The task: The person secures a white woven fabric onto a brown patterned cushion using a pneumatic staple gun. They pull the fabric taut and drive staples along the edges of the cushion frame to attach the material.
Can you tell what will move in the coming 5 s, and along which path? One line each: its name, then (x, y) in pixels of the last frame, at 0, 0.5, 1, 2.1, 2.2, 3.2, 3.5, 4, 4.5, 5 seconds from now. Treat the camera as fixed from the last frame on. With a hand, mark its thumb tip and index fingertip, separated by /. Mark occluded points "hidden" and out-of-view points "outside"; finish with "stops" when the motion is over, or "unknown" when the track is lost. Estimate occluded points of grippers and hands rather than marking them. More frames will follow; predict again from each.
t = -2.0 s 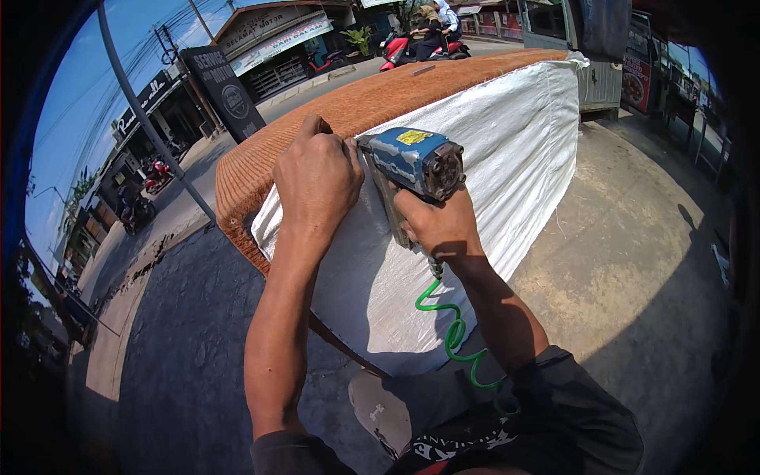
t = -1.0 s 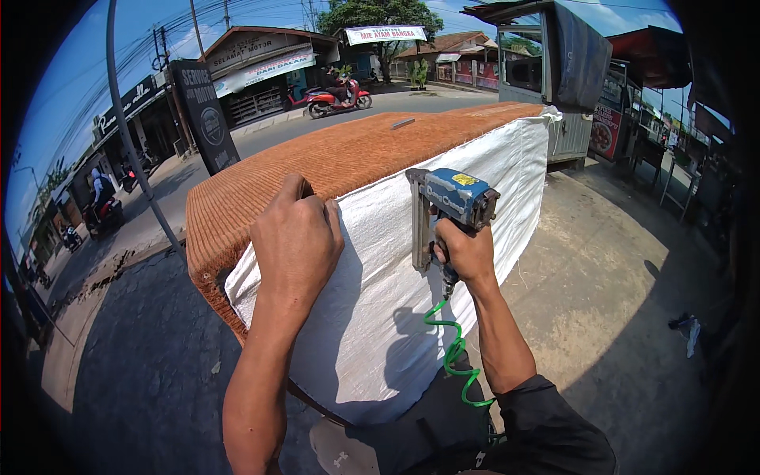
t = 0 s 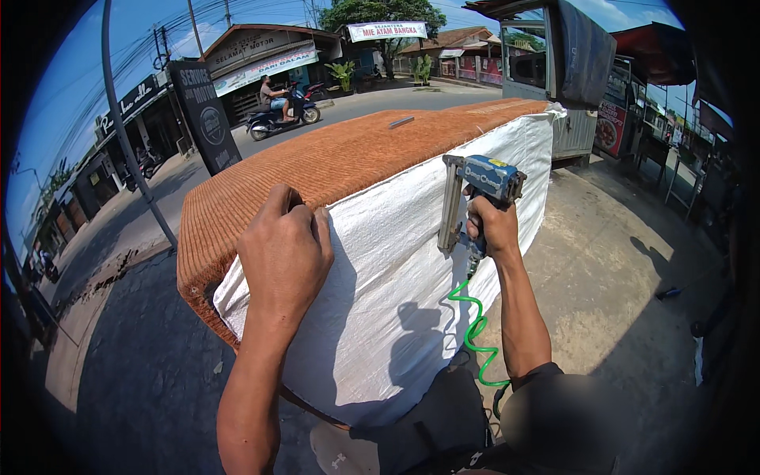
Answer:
blue pneumatic staple gun with green hose: (488, 180) (445, 296) (378, 303) (396, 337) (394, 338) (385, 353) (377, 332) (389, 335) (387, 282) (367, 262)
white woven fabric: (410, 255) (380, 245) (387, 228) (393, 245) (391, 247) (395, 248) (397, 241) (397, 244) (400, 277) (360, 301)
left hand: (320, 215)/(305, 218) (249, 280)/(235, 262) (220, 293)/(207, 283) (224, 289)/(221, 273) (223, 287)/(221, 271) (246, 273)/(231, 256) (273, 273)/(245, 251) (299, 259)/(280, 222) (262, 261)/(243, 248) (259, 259)/(238, 258)
right hand: (472, 203)/(467, 194) (432, 329)/(424, 314) (362, 345)/(368, 352) (388, 373)/(385, 365) (385, 375)/(382, 366) (380, 390)/(380, 382) (368, 372)/(371, 364) (380, 377)/(383, 376) (363, 322)/(362, 313) (350, 301)/(347, 297)

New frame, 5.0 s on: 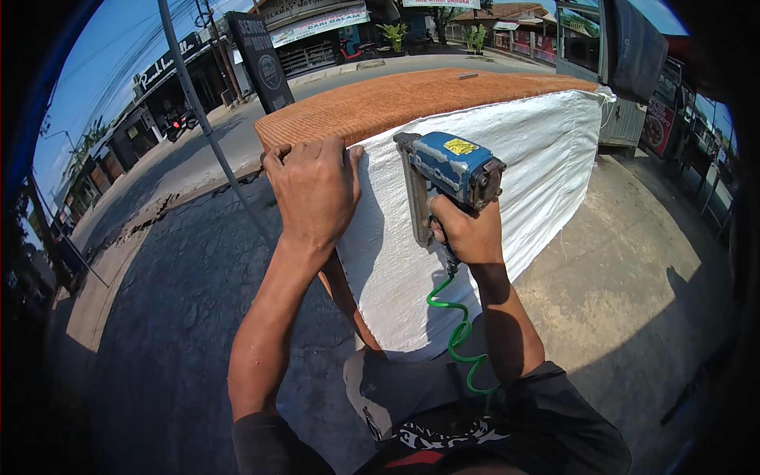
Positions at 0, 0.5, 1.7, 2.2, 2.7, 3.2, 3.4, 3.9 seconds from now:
blue pneumatic staple gun with green hose: (451, 169) (436, 161) (397, 170) (389, 193) (380, 193) (585, 206) (584, 227) (601, 236)
white woven fabric: (410, 243) (406, 242) (438, 200) stops
left hand: (357, 156)/(337, 155) (349, 153)/(335, 154) (321, 151)/(314, 142) (292, 150)/(301, 139) (264, 154)/(289, 138) (396, 47)/(377, 56) (448, 59)/(434, 54) (458, 59)/(449, 55)
right hand: (433, 200)/(430, 198) (421, 191)/(416, 183) (382, 212)/(379, 208) (382, 231)/(380, 208) (393, 226)/(386, 194) (564, 235)/(548, 215) (570, 250)/(553, 229) (592, 248)/(581, 228)

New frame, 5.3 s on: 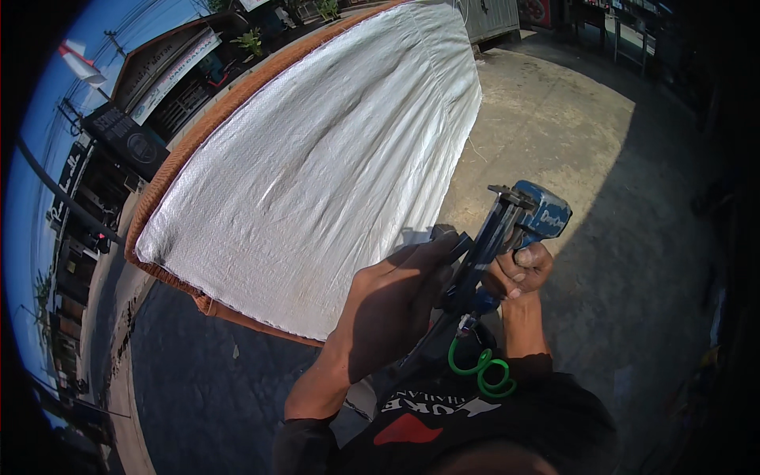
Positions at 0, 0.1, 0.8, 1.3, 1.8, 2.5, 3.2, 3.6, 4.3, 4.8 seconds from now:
blue pneumatic staple gun with green hose: (534, 216) (522, 216) (508, 197) (545, 214) (509, 222) (539, 194) (237, 224) (199, 211) (199, 217) (205, 220)
gray strip of staples: (458, 246) (452, 239) (419, 223) (452, 234) (455, 233) hidden hidden hidden hidden hidden
left hand: (438, 272)/(449, 241) (437, 270)/(449, 239) (406, 233)/(405, 224) (429, 248)/(434, 238) (435, 256)/(440, 240) (311, 263)/(367, 246) (165, 241)/(127, 239) (158, 239)/(135, 233) stops
right hand: (529, 253)/(496, 231) (515, 257)/(479, 239) (507, 231)/(498, 225) (533, 242)/(514, 230) (503, 251)/(476, 241) (542, 211)/(524, 186) (241, 268)/(244, 274) (202, 248)/(203, 248) (201, 255)/(202, 249) (213, 264)/(209, 244)

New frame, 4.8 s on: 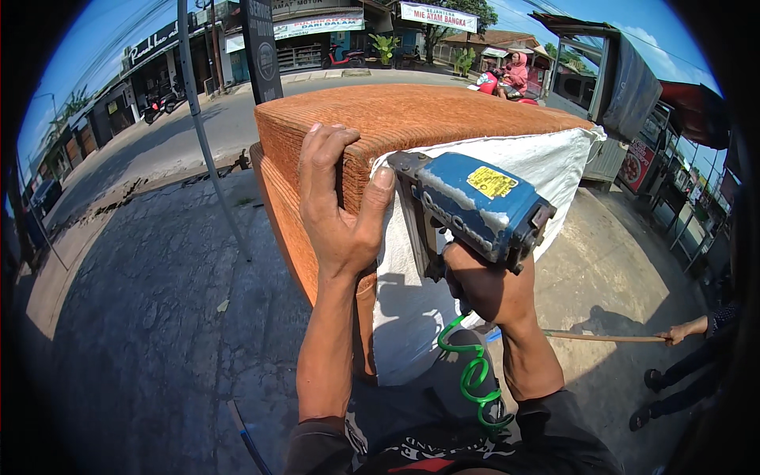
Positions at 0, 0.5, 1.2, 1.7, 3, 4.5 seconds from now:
blue pneumatic staple gun with green hose: (475, 209) (462, 242) (477, 281) (495, 373) (504, 400) (699, 170)
left hand: (391, 171)/(355, 135) (337, 169)/(351, 135) (361, 163)/(344, 135) (387, 201)/(341, 156) (394, 403)/(395, 396) (578, 269)/(575, 277)
right hand: (448, 254)/(446, 229) (453, 273)/(451, 219) (476, 305)/(471, 253) (487, 394)/(491, 379) (493, 415)/(496, 412) (697, 195)/(695, 202)

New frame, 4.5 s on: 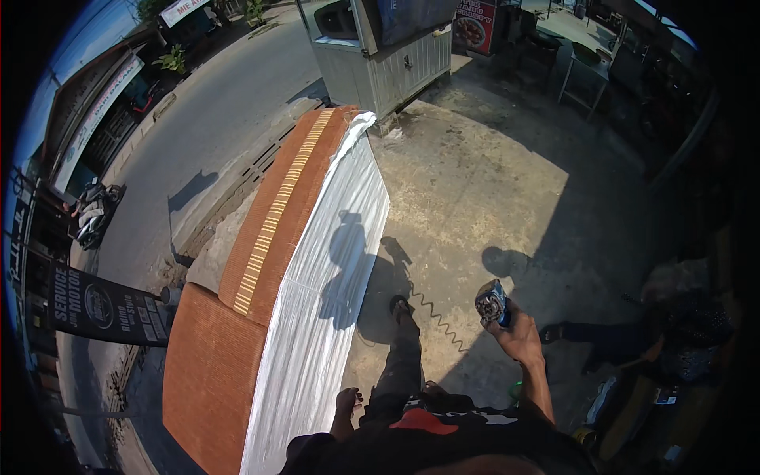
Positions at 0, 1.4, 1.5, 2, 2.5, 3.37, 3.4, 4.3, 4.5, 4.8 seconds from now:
blue pneumatic staple gun with green hose: (494, 306) (412, 189) stops
white woven fabric: (321, 303) (347, 194) (345, 196) (345, 206) (352, 193) (352, 192) (352, 195) (349, 195) (348, 192) (352, 184)
left hand: (357, 389)/(359, 390) (345, 140)/(344, 134) (345, 133)/(343, 128) (350, 140)/(345, 138) (354, 143)/(352, 142) (350, 146)/(346, 147) (348, 150)/(344, 152) (346, 146)/(341, 144) (346, 138)/(341, 138) (345, 119)/(338, 121)
right hand: (490, 325)/(501, 307) (375, 146)/(367, 144) (367, 130)/(360, 125) (354, 123)/(350, 120) (363, 138)/(352, 134) (361, 138)/(351, 135) (362, 138)/(351, 135) (355, 132)/(347, 129) (358, 129)/(349, 124) (359, 123)/(352, 119)

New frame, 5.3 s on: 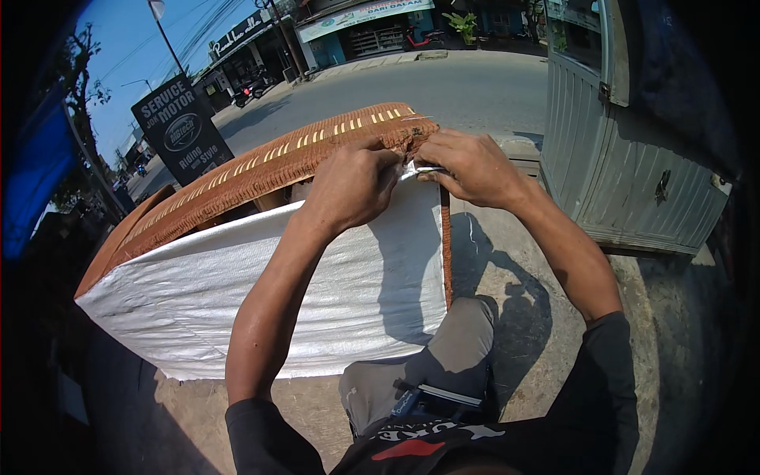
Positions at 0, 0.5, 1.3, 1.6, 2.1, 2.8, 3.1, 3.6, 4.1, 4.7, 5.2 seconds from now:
blue pneumatic staple gun with green hose: (411, 403) (411, 403) (411, 403) (411, 403) (411, 403) (411, 403) (411, 403) (411, 403) (411, 403) (417, 405) (494, 223)
white woven fabric: (315, 285) (321, 275) (324, 274) (328, 271) (334, 273) (319, 274) (328, 274) (328, 261) (337, 260) (287, 255) (281, 257)
left hand: (395, 169)/(395, 162) (395, 159)/(391, 155) (400, 167)/(399, 150) (398, 165)/(388, 162) (389, 178)/(375, 174) (394, 173)/(390, 166) (389, 167)/(388, 159) (396, 148)/(395, 141) (400, 146)/(393, 139) (412, 135)/(399, 130) (415, 135)/(402, 128)
right hand: (430, 174)/(424, 159) (428, 166)/(423, 147) (427, 172)/(420, 149) (428, 164)/(425, 146) (427, 177)/(418, 161) (430, 174)/(429, 154) (425, 166)/(420, 152) (424, 151)/(425, 134) (437, 197)/(447, 183) (433, 426)/(437, 402) (474, 271)/(479, 263)

